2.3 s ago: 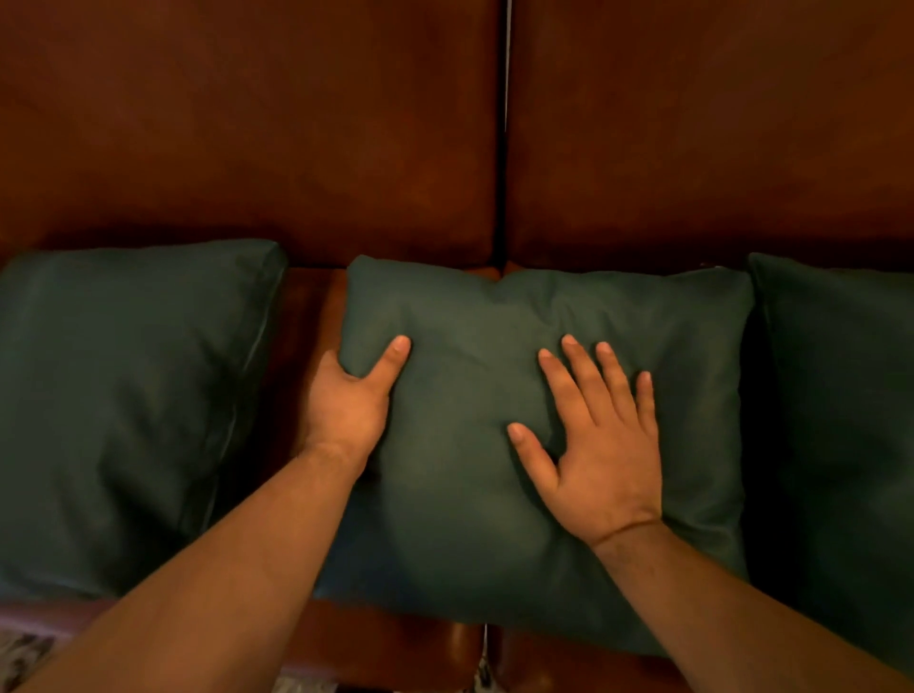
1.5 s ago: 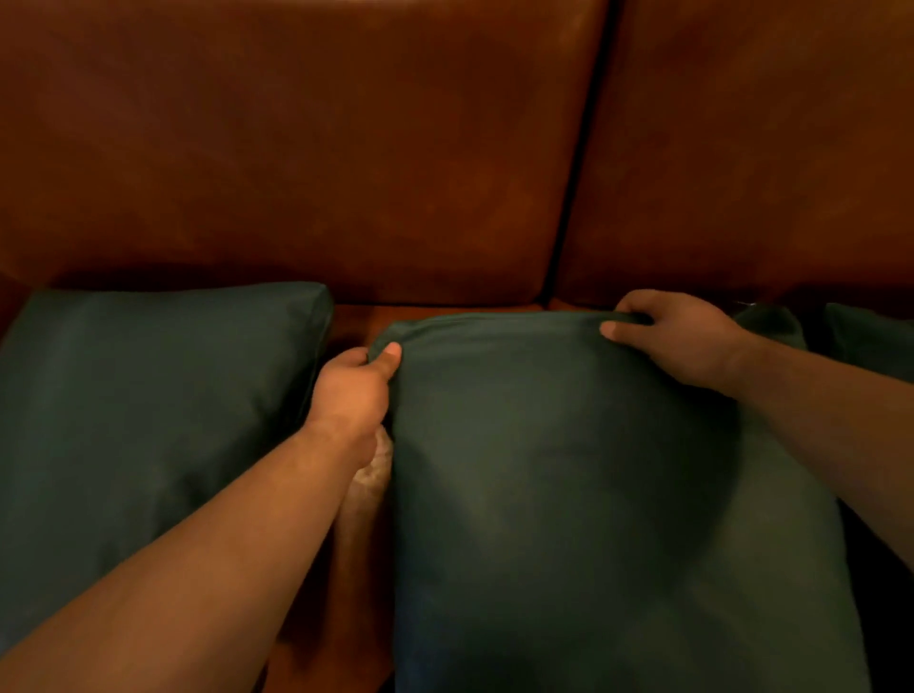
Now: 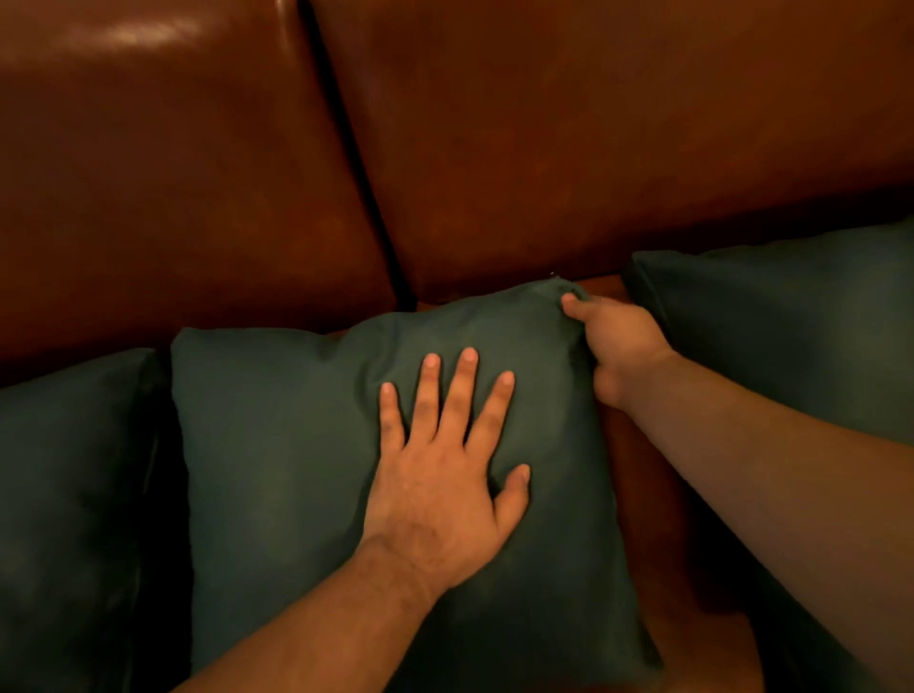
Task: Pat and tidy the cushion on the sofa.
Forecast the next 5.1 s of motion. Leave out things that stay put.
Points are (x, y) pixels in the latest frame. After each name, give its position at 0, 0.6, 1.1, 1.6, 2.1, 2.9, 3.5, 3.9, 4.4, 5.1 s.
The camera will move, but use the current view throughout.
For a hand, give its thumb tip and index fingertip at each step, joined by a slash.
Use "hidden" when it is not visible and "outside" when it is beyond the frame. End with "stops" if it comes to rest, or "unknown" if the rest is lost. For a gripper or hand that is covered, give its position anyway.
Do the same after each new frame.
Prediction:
dark green square cushion: (400, 500) (394, 491) (405, 477) (386, 487) (381, 491) (405, 539) (393, 529) (406, 502) (388, 511) (404, 488)
left hand: (520, 469)/(496, 381) (514, 466)/(493, 377) (524, 426)/(521, 354) (553, 499)/(548, 434) (547, 553)/(529, 452) (515, 621)/(506, 534) (198, 608)/(257, 587) (191, 610)/(229, 632) (157, 526)/(238, 497) (323, 535)/(289, 444)
right hand: (553, 301)/(549, 303) (562, 269)/(554, 279) (581, 342)/(565, 365) (568, 451)/(571, 457) (611, 547)/(613, 577) (587, 587)/(567, 540) (396, 642)/(385, 548) (241, 646)/(264, 552) (231, 528)/(250, 436) (391, 436)/(430, 339)

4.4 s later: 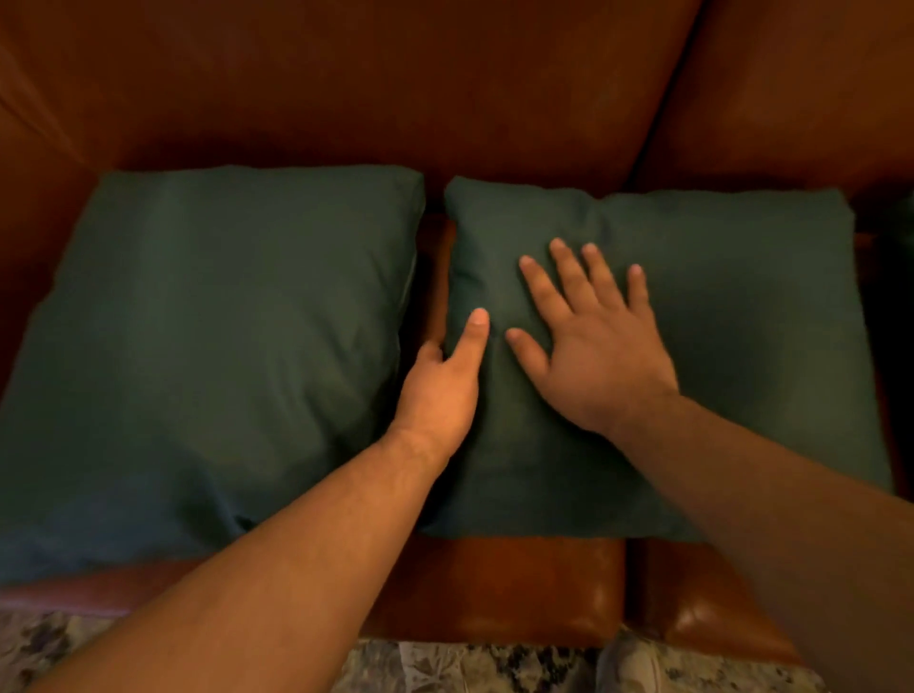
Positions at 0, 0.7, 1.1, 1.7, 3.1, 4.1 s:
dark green square cushion: (657, 357) (643, 354) (643, 354) (667, 354) (625, 344) (625, 344)
left hand: (487, 300)/(471, 329) (612, 356)/(581, 273) (623, 349)/(587, 267) (612, 315)/(505, 256) (244, 333)/(246, 292) (153, 388)/(61, 320)
right hand: (514, 334)/(532, 262) (703, 279)/(725, 214) (714, 282)/(733, 219) (837, 337)/(907, 273) (352, 387)/(345, 331) (201, 410)/(242, 321)

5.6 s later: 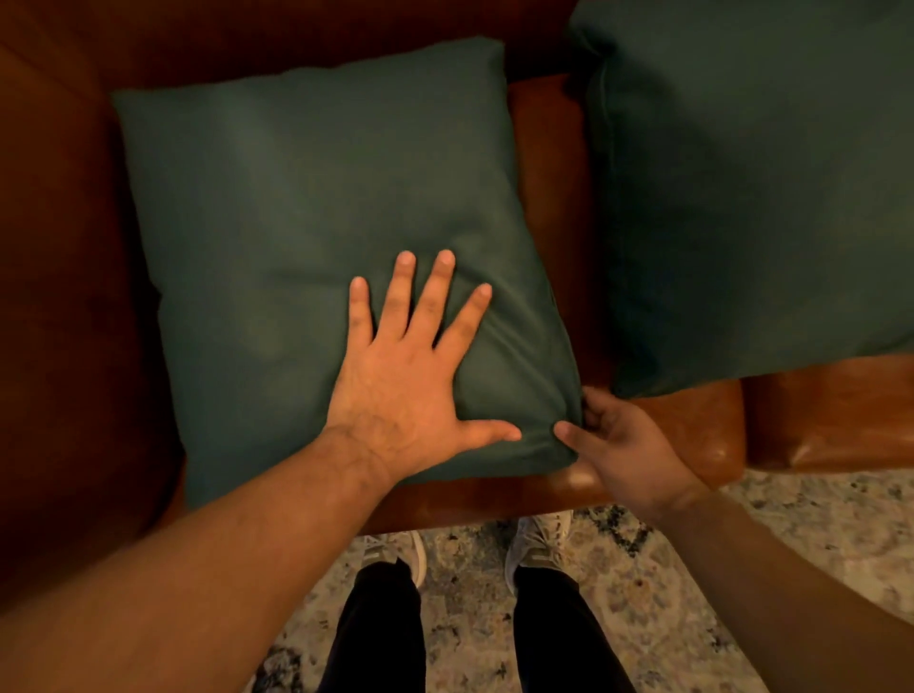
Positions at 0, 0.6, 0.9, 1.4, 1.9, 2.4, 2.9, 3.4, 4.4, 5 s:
dark green square cushion: (343, 272) (333, 281) (333, 281) (333, 281) (383, 307) (378, 296) (386, 291) (393, 289) (398, 281) (393, 266)
left hand: (515, 421)/(477, 284) (361, 309)/(363, 234) (365, 321)/(320, 236) (328, 234)/(264, 155) (327, 231)/(261, 152) (207, 183)/(182, 215) (175, 208)/(207, 248) (154, 222)/(210, 264) (178, 339)/(226, 357) (177, 350)/(210, 391)
right hand: (556, 433)/(544, 398) (411, 328)/(418, 248) (360, 245)/(383, 168) (365, 112)/(375, 75) (467, 65)/(470, 54) (488, 79)/(482, 33) (458, 48)/(437, 27) (146, 191)/(159, 136) (243, 319)/(247, 227) (267, 371)/(273, 295)

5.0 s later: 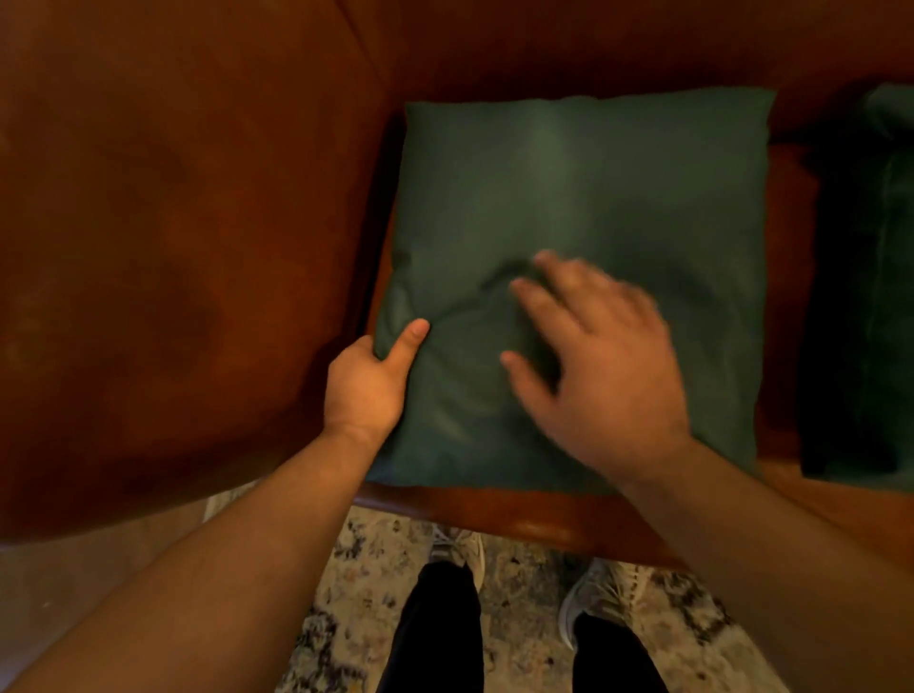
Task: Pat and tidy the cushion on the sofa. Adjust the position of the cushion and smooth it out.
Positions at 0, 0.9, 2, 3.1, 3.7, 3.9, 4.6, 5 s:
dark green square cushion: (571, 286) (551, 310) (551, 310) (551, 310) (551, 310) (551, 310) hidden hidden
left hand: (424, 315)/(409, 357) (571, 282)/(528, 185) (577, 325)/(531, 220) unknown
right hand: (509, 357)/(525, 289) (614, 257)/(645, 195) (586, 307)/(632, 225) unknown

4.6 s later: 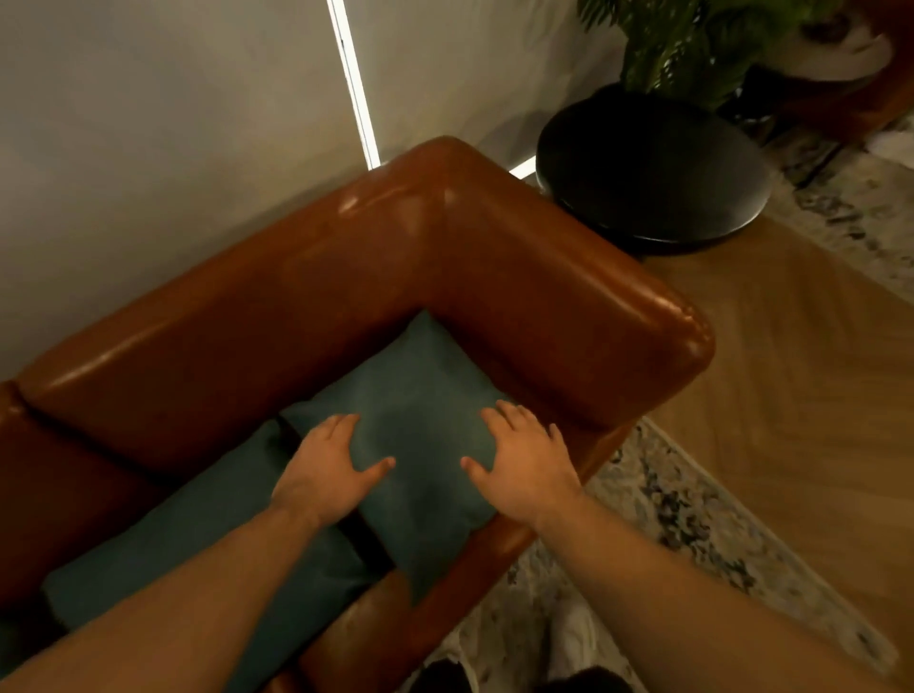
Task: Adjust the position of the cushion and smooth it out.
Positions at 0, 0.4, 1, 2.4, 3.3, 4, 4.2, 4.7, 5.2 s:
dark green square cushion: (417, 436) (417, 436) (430, 451) (355, 351) (358, 358) stops
left hand: (393, 459)/(351, 415) (413, 407)/(383, 392) (390, 369)/(363, 364) (250, 333)/(209, 329) (204, 344)/(210, 356) (208, 339)/(212, 342) (208, 341)/(209, 350) (206, 342)/(213, 355) (318, 331)/(275, 313)
right hand: (461, 454)/(485, 402) (472, 422)/(490, 388) (501, 391)/(500, 392) (350, 265)/(341, 261) (392, 215)/(391, 218) (394, 238)/(384, 229) (396, 229)/(392, 223) (409, 217)/(400, 214) (352, 301)/(338, 277)

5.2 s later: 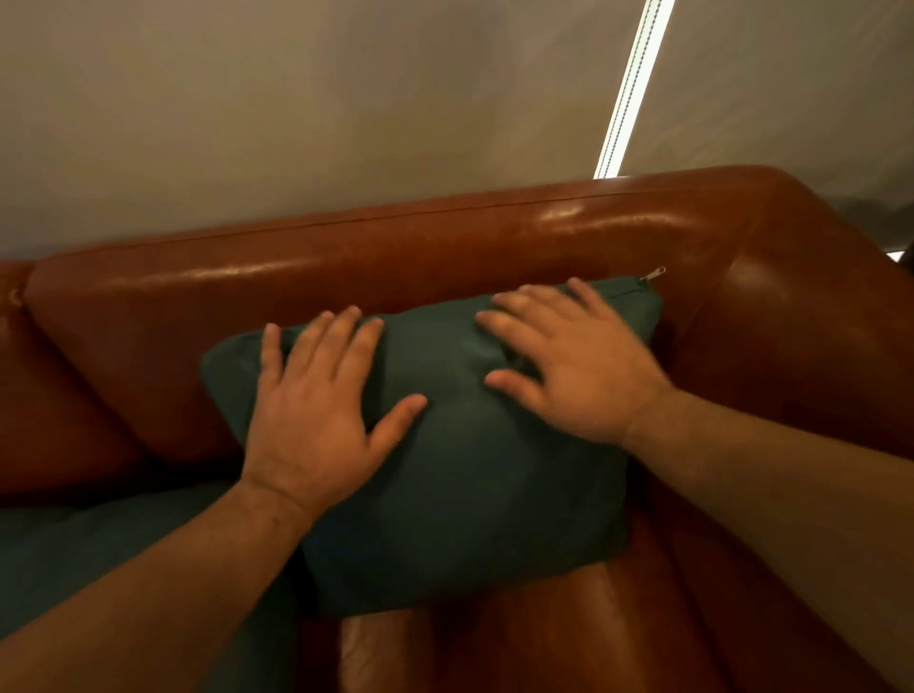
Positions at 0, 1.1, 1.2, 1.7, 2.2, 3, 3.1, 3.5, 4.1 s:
dark green square cushion: (114, 586) (114, 586) (114, 586) (114, 586) outside outside outside outside outside
dark green square cushion: (457, 443) (488, 412) stops
left hand: (411, 394)/(367, 330) (61, 670)/(32, 599) (48, 692)/(11, 620) (34, 692)/(32, 620) outside outside outside outside outside
right hand: (493, 370)/(490, 316) (168, 678)/(176, 595) outside/(123, 651) outside/(157, 650) (135, 560)/(265, 518) (125, 426)/(200, 388) (145, 431)/(201, 384) (147, 357)/(165, 357) outside

